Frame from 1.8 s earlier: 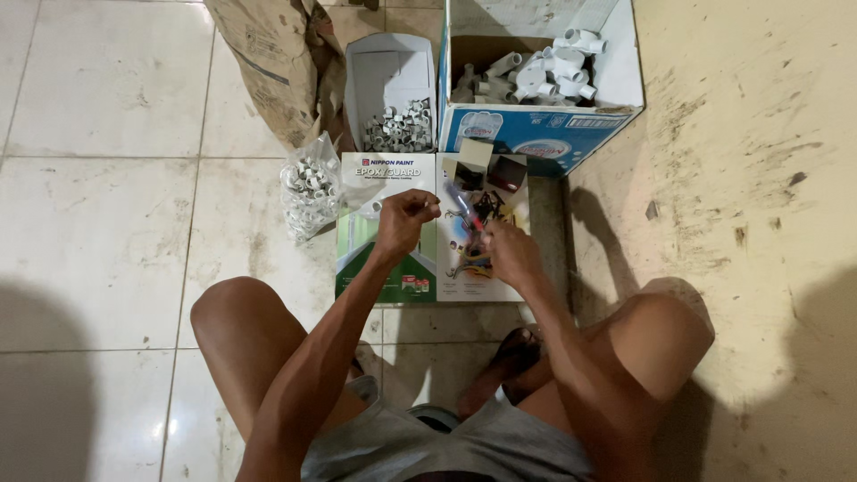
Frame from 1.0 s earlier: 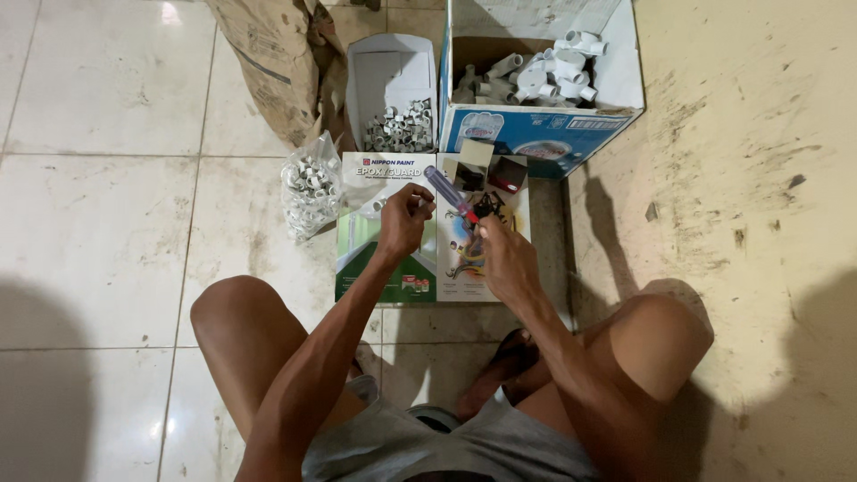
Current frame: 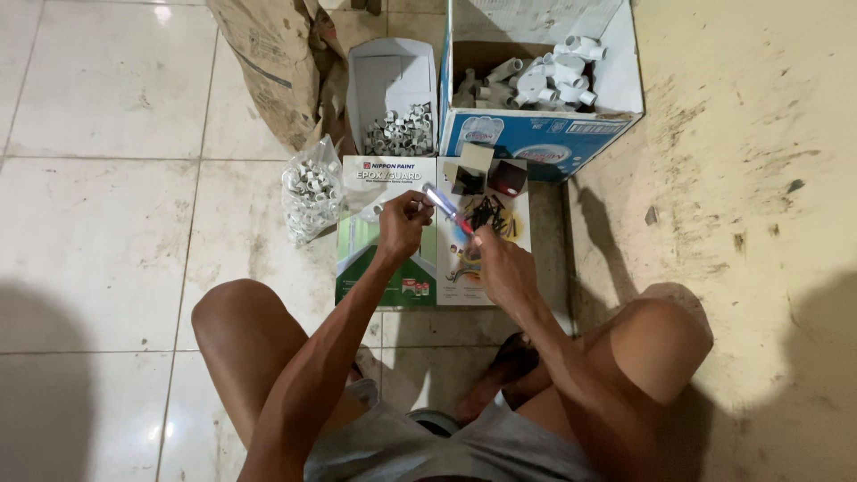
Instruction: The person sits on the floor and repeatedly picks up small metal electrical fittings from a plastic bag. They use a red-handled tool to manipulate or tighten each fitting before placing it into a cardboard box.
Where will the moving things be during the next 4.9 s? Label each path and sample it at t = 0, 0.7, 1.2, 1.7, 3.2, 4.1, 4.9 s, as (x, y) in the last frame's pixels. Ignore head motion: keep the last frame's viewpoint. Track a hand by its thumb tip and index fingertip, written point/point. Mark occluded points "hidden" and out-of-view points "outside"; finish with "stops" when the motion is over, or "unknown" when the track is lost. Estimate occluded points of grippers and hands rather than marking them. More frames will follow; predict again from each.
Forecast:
screwdriver with clear blue and red handle: (450, 210) (448, 210) (449, 205) (448, 206) (452, 265) (453, 270) (453, 274)
small white cable clip: (420, 206) (419, 205) (421, 203) (419, 205) (407, 206) (382, 174) hidden
left hand: (432, 209)/(431, 205) (432, 205)/(431, 198) (431, 204)/(429, 198) (429, 205)/(428, 199) (410, 202)/(402, 212) (391, 174)/(389, 173) (399, 237)/(400, 227)
right hand: (479, 244)/(477, 246) (476, 246)/(471, 247) (476, 244)/(472, 246) (470, 244)/(468, 247) (478, 275)/(482, 281) (487, 267)/(485, 273) (485, 250)/(485, 247)

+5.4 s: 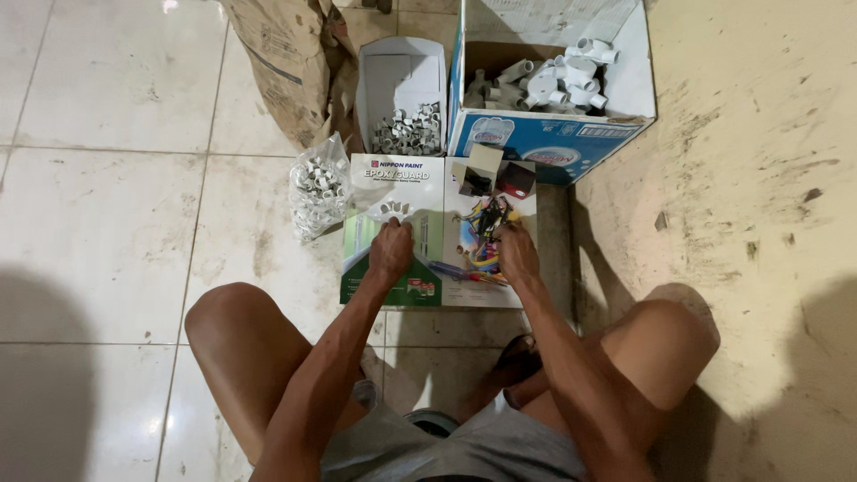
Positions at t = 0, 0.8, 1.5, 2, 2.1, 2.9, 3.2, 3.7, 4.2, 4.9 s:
screwdriver with clear blue and red handle: (462, 273) (462, 273) (462, 273) (462, 273) (462, 273) (461, 273) (457, 261) (455, 203) (453, 210) (460, 198)
small white cable clip: (396, 220) (424, 223) (442, 221) (446, 226) (447, 226) (438, 206) stops
small dark nail: hidden hidden (457, 219) (454, 226) (454, 226) (442, 201) (441, 202) (442, 202) hidden hidden
left hand: (410, 243)/(407, 237) (432, 224)/(431, 222) (448, 228)/(443, 216) (454, 231)/(449, 223) (454, 230)/(449, 224) (446, 207)/(441, 203) stops
right hand: (494, 244)/(494, 236) (496, 261)/(493, 245) (466, 227)/(459, 220) (463, 229)/(455, 223) (461, 230)/(454, 225) (487, 271)/(488, 263) (484, 270)/(481, 260) (472, 237)/(474, 234) (469, 248)/(471, 238) (478, 236)/(475, 239)

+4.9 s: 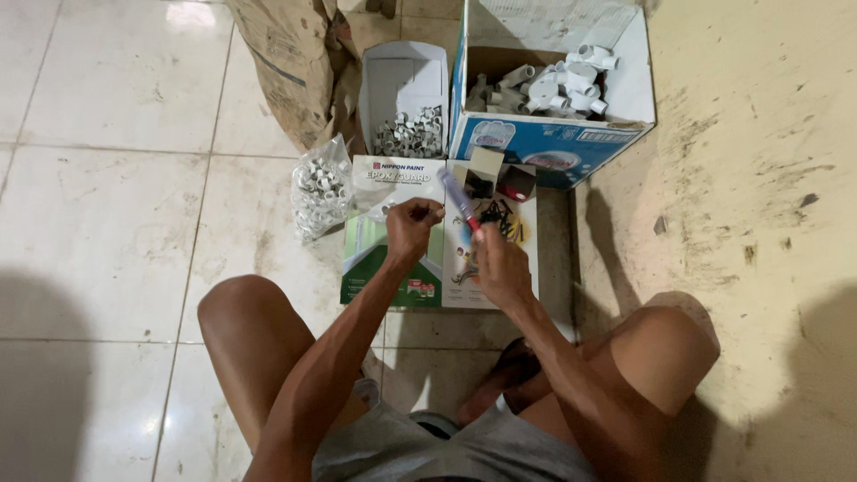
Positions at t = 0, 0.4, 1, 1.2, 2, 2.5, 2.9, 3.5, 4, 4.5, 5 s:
screwdriver with clear blue and red handle: (461, 201) (460, 201) (452, 209) (450, 214) (462, 269) stops
small white cable clip: (439, 210) (439, 207) (437, 208) (436, 208) (428, 207) (423, 229) hidden hidden hidden hidden hidden
small white cable clip: hidden hidden hidden hidden hidden hidden hidden hidden (395, 218) (437, 215) (459, 221)
left hand: (445, 212)/(442, 210) (444, 210)/(440, 206) (445, 209)/(440, 208) (445, 213)/(438, 207) (430, 206)/(428, 203) (424, 226)/(422, 229) (408, 163)/(406, 162) (391, 232)/(392, 216) (398, 223)/(399, 212) (435, 223)/(440, 207) (457, 229)/(463, 211)
right hand: (478, 239)/(475, 242) (476, 241)/(471, 245) (474, 240)/(470, 252) (474, 240)/(469, 255) (484, 268)/(487, 265) (478, 265)/(482, 256) (480, 271)/(484, 259) (502, 254)/(500, 250) (491, 245)/(494, 242) (476, 221)/(474, 216) (484, 215)/(490, 205)

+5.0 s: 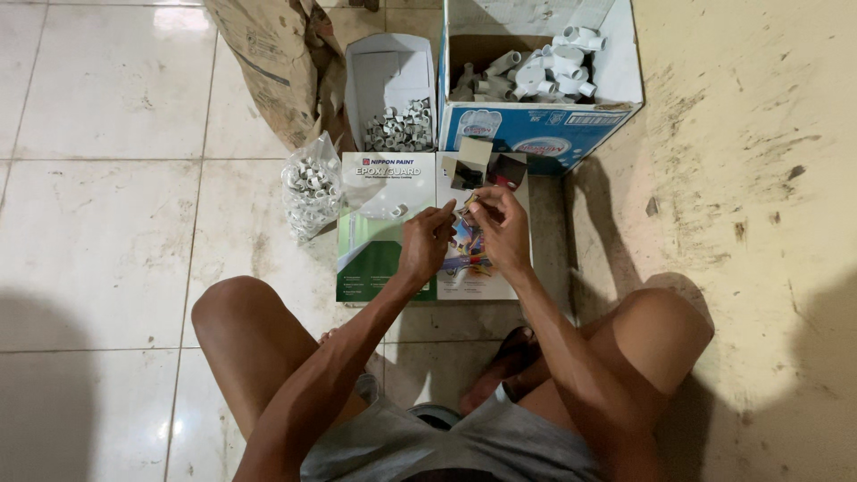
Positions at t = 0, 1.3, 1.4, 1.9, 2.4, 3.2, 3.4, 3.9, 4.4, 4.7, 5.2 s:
screwdriver with clear blue and red handle: (459, 262) (459, 262) (459, 262) (456, 262) (467, 186) (486, 180) (476, 194) (472, 218) (453, 239) stops
small white cable clip: (450, 212) (450, 216) (450, 216) (443, 213) (427, 208) (425, 213) (428, 210) (422, 211) (425, 211) (431, 219) (438, 224)
small dark nail: (469, 201) (457, 214) (457, 215) (452, 213) (447, 213) (439, 212) (437, 212) (431, 204) (434, 203) (439, 216) (443, 224)
left hand: (447, 220)/(453, 202) (452, 217)/(453, 215) (452, 217)/(451, 216) (443, 213)/(441, 215) (426, 206)/(421, 209) (431, 218)/(416, 205) (434, 218)/(424, 209) (416, 203)/(420, 214) (421, 203)/(423, 213) (432, 210)/(431, 218) (442, 219)/(440, 227)
right hand: (473, 205)/(478, 194) (455, 223)/(450, 206) (456, 223)/(452, 206) (480, 254)/(482, 256) (483, 223)/(477, 224) (499, 216)/(490, 229) (491, 223)/(488, 236) (487, 238)/(491, 248) (476, 252)/(484, 252) (449, 227)/(454, 214) (450, 225)/(450, 222)

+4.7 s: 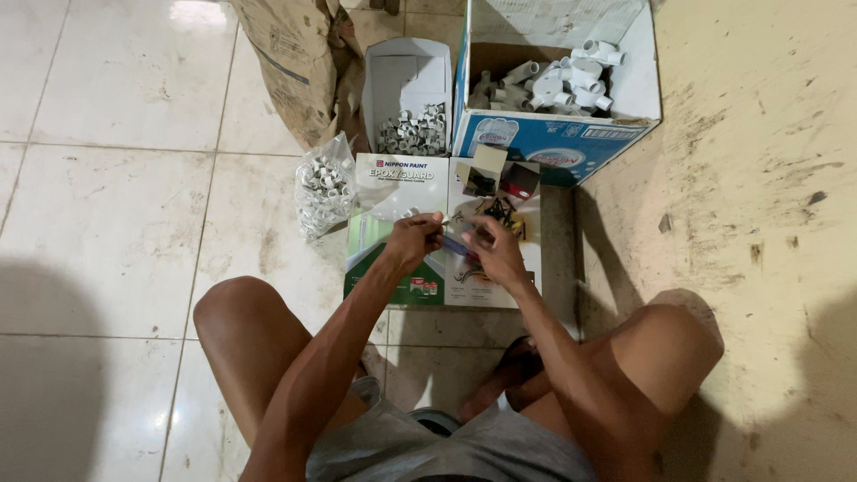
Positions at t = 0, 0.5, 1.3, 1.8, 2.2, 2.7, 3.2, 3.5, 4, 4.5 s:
small white cable clip: (410, 212) (410, 212) (410, 212) (410, 212) (404, 212) (425, 218) (435, 213) (448, 223) (457, 228) (457, 224)
left hand: (445, 214)/(443, 222) (454, 224)/(451, 232) (406, 165)/(390, 159) (409, 218)/(403, 209) (408, 224)/(403, 219) (428, 218)/(425, 216) (436, 211)/(435, 214) (448, 221)/(446, 225) (459, 227)/(456, 229) (458, 224)/(454, 226)
right hand: (462, 232)/(467, 220) (463, 231)/(463, 227) (479, 248)/(485, 240) (519, 238)/(517, 235) (513, 240)/(511, 234) (485, 235)/(484, 231) (492, 245)/(484, 227) (471, 214)/(469, 212) (470, 219)/(466, 219) (464, 221)/(461, 218)

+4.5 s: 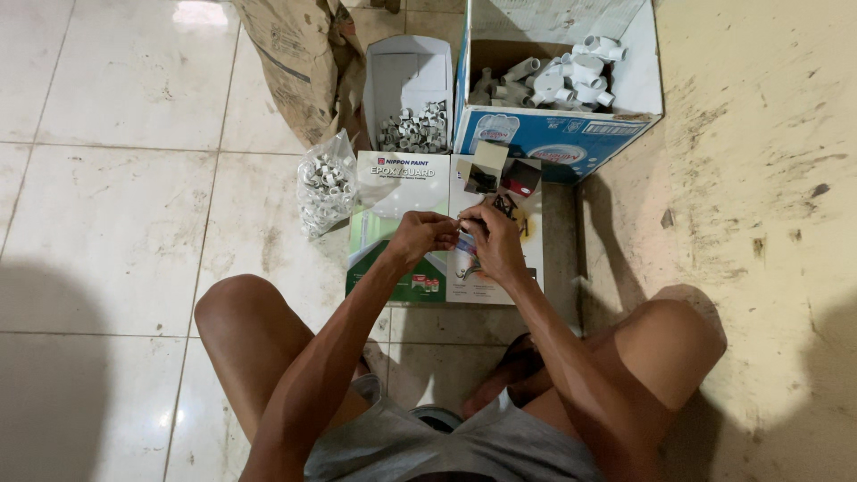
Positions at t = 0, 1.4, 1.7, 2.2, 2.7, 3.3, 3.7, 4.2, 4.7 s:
screwdriver with clear blue and red handle: (466, 246) (466, 246) (466, 237) (459, 205) (455, 209) (459, 208) (460, 192) (463, 194) (451, 206)
small white cable clip: (457, 222) (455, 213) (448, 212) (442, 208) stops
left hand: (458, 222)/(455, 225) (458, 215)/(455, 211) (452, 212)/(449, 208) (447, 207)/(445, 204) stops
right hand: (464, 220)/(461, 216) (501, 264)/(506, 268) (489, 258)/(491, 264) (483, 243)/(484, 247) (478, 245)/(477, 253) (482, 244)/(480, 253) (484, 237)/(476, 245) (486, 239)/(478, 247) (475, 243)/(470, 250)

